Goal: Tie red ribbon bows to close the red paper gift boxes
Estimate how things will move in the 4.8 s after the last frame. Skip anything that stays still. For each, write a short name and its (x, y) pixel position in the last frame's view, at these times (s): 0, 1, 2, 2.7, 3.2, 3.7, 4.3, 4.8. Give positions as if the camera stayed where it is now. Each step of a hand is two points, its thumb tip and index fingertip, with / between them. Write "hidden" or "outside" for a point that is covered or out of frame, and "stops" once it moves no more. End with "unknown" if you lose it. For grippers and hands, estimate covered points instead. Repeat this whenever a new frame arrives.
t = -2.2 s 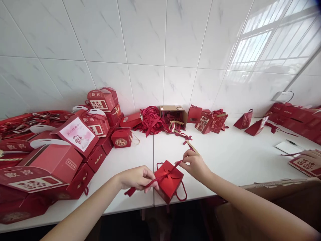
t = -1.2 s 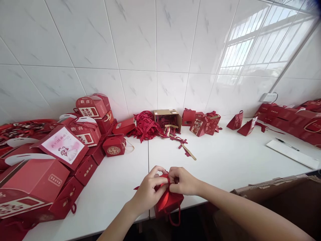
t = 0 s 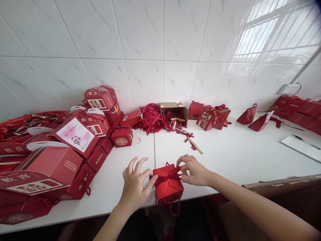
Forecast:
red gift box with red cord handles: (168, 184) (215, 130) stops
red gift box with gold rope handles: (122, 137) (122, 137) hidden (175, 154) (175, 154) (175, 154) (180, 159) (177, 176)
red satin ribbon: hidden hidden hidden (174, 155) (186, 161) (196, 164) (196, 163) (194, 172)
left hand: (153, 176)/(151, 180) (124, 148)/(111, 146) (150, 134)/(149, 133) (172, 187)/(177, 175) (102, 119)/(120, 144) (107, 120)/(121, 125) (179, 155)/(183, 149) (177, 169)/(182, 164)
right hand: (182, 177)/(189, 180) (183, 164)/(182, 150) unknown

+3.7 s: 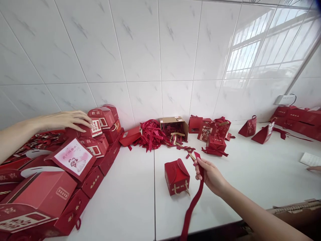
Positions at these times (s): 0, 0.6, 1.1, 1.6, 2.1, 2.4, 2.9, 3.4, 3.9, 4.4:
red gift box with gold rope handles: (177, 177) (182, 182) (179, 205) (179, 205) (177, 201) (179, 201) (180, 207) (181, 210) (181, 210) (181, 215)
red satin ribbon: (200, 187) (200, 186) (198, 198) (195, 209) (193, 197) (189, 206) (189, 209) (189, 212) (186, 209) (175, 197)
left hand: (108, 140)/(120, 145) (181, 177)/(185, 169) (179, 194)/(184, 187) (177, 183)/(179, 190) (170, 194)/(169, 192) (167, 192)/(167, 188) (166, 198)/(165, 187) (167, 202)/(164, 190) (170, 192)/(170, 197) (154, 189)/(153, 197)
right hand: (198, 158)/(195, 165) (188, 167)/(193, 179) (184, 189)/(194, 201) (183, 188)/(180, 179) (202, 183)/(201, 191) (180, 185)/(185, 193) (179, 192)/(184, 200) (179, 194)/(184, 202) (179, 199)/(183, 207) (179, 196)/(178, 196)

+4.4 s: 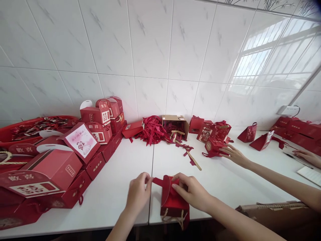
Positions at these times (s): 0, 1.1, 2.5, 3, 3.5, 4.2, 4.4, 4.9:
red gift box with gold rope handles: (174, 197) (171, 191) (167, 184) (164, 176) (166, 177) (167, 176) (168, 176) (166, 182)
red satin ribbon: (170, 185) (174, 183) (166, 176) (162, 172) (165, 168) (164, 167) (165, 166) (166, 170)
left hand: (152, 177)/(150, 184) (160, 181)/(153, 189) (158, 199)/(159, 197) (151, 178)/(153, 177) unknown
right hand: (174, 184)/(173, 185) (180, 183)/(188, 180) (189, 219)/(178, 183) (180, 187)/(176, 174) (177, 190)/(175, 172) (187, 161)/(188, 162) (190, 158)/(190, 159) (189, 156)/(187, 158)

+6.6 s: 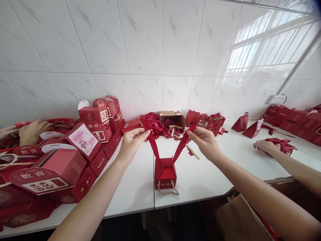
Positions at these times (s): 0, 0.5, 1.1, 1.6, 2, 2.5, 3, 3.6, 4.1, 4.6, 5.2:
red gift box with gold rope handles: (165, 173) (168, 173) (168, 183) (169, 179) (168, 178) (167, 178) (165, 178) (166, 177) (167, 178) (169, 179) (176, 181)
red satin ribbon: (165, 162) (167, 162) (169, 171) (168, 167) (169, 165) (164, 151) (165, 148) (166, 170) (168, 172) (168, 173) (172, 168)
left hand: (151, 132)/(151, 132) (150, 132)/(150, 132) (153, 134)/(155, 134) (159, 135)/(160, 141) (170, 143)/(168, 148) (160, 142)/(161, 138) (155, 148)/(156, 133) (130, 171)/(134, 170) (164, 168)/(158, 168) (156, 171)/(154, 176) (169, 170)/(175, 173)
right hand: (188, 132)/(188, 138) (193, 129)/(190, 133) (192, 132)/(187, 134) (187, 133)/(187, 137) (170, 145)/(167, 149) (173, 149)/(163, 150) (182, 148)/(177, 150) (208, 167)/(203, 163) (174, 172)/(177, 164) (187, 175)/(191, 177) (172, 171)/(175, 175)

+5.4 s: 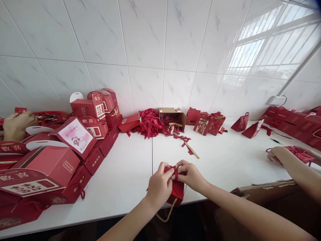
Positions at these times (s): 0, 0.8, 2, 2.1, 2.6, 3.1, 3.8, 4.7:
red gift box with gold rope handles: (174, 188) (173, 186) (173, 183) (173, 185) (174, 185) (178, 186) (223, 134) (223, 134)
red satin ribbon: (174, 173) (171, 175) (173, 175) (174, 178) (174, 178) (175, 179) (227, 128) (227, 128)
left hand: (169, 175)/(176, 174) (170, 175)/(172, 181) (168, 173)/(164, 180) (167, 173)/(163, 179) (165, 173)/(162, 178) (167, 169)/(168, 165) (137, 128)/(131, 120) unknown
right hand: (172, 177)/(175, 180) (178, 182)/(179, 180) (191, 180)/(193, 187) (192, 182)/(194, 188) (194, 183)/(197, 189) (188, 197)/(178, 162) (208, 155)/(206, 140) (193, 137)/(192, 133)

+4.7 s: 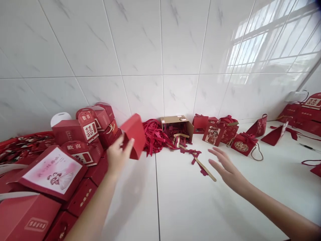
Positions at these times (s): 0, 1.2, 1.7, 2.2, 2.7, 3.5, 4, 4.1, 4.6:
flat red paper box with clear window: hidden outside outside (172, 216) (171, 215) outside hidden outside outside
short red handle strap: hidden hidden hidden (189, 152) (189, 152) outside outside outside outside
right hand: (211, 160)/(207, 152) (183, 207)/(186, 204) (187, 174)/(186, 184) (192, 147)/(194, 146) (192, 146)/(193, 144) outside outside outside outside

